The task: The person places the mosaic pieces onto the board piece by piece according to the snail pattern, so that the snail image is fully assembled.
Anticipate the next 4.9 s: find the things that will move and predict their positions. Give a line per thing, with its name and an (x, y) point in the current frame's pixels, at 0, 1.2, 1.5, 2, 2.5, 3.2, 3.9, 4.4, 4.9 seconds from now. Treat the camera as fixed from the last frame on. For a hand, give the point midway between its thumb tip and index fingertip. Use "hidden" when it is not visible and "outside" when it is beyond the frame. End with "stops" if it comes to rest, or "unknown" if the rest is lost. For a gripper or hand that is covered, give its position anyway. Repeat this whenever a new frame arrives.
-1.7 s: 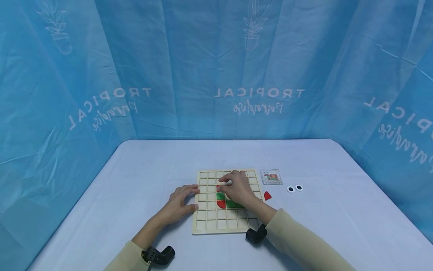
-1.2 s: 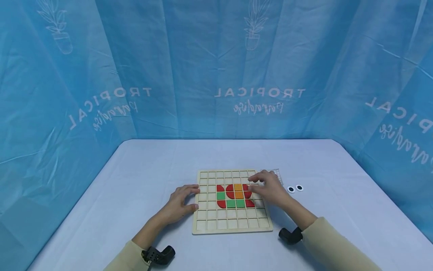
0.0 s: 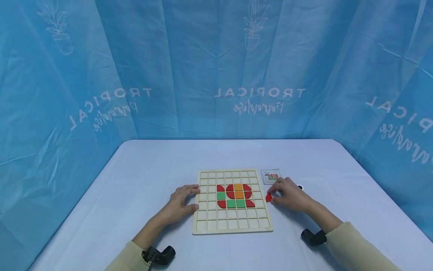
red quarter-circle mosaic piece: (269, 198) (222, 181) (213, 182) (212, 188) stops
right hand: (263, 197) (219, 181) (210, 182) (209, 187) (209, 188) (236, 179) (287, 184) (293, 187) (292, 186)

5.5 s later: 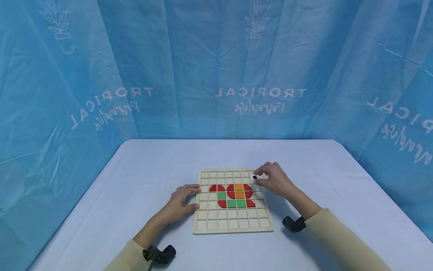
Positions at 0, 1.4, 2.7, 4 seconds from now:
round black-and-white eye piece: (254, 178) (221, 179) stops
right hand: (249, 178) (215, 180) (272, 179) (285, 188)

